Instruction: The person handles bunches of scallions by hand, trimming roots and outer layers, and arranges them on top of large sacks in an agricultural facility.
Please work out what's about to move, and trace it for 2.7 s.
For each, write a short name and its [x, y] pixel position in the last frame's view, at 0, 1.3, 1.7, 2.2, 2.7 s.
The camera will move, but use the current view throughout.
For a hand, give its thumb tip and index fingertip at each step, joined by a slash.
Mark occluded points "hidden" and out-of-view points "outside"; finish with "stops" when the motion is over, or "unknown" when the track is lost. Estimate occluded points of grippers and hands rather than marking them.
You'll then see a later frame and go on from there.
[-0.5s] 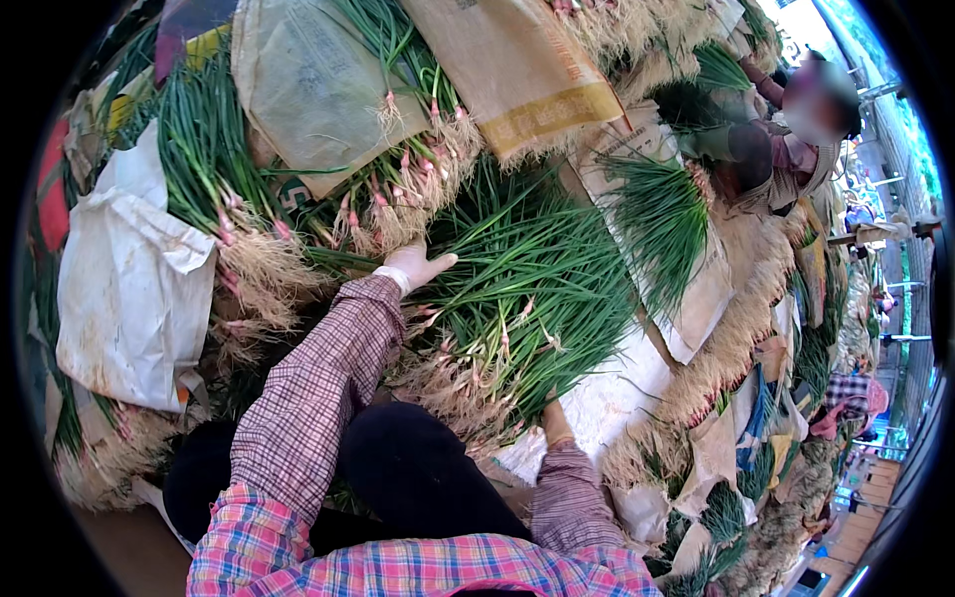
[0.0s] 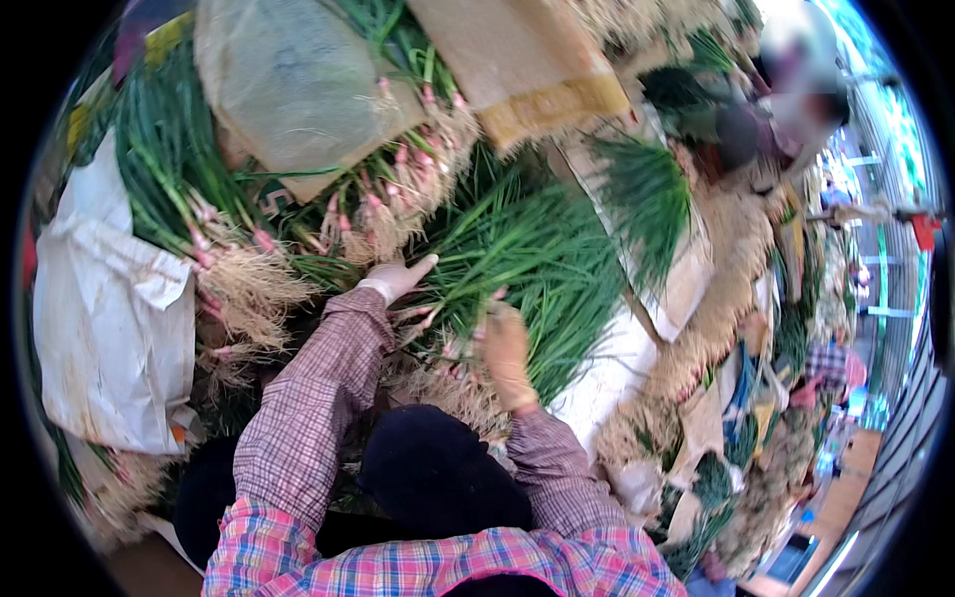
large bunch of scallions: [515, 291] [497, 278] [513, 277] [518, 269] [506, 266]
left hand: [436, 257]/[398, 264] [420, 254]/[395, 261] [446, 284]/[415, 261] [476, 302]/[435, 273] [486, 336]/[463, 298]
right hand: [483, 315]/[487, 305] [530, 342]/[515, 334] [565, 355]/[553, 360] [524, 340]/[538, 329] [442, 303]/[436, 268]

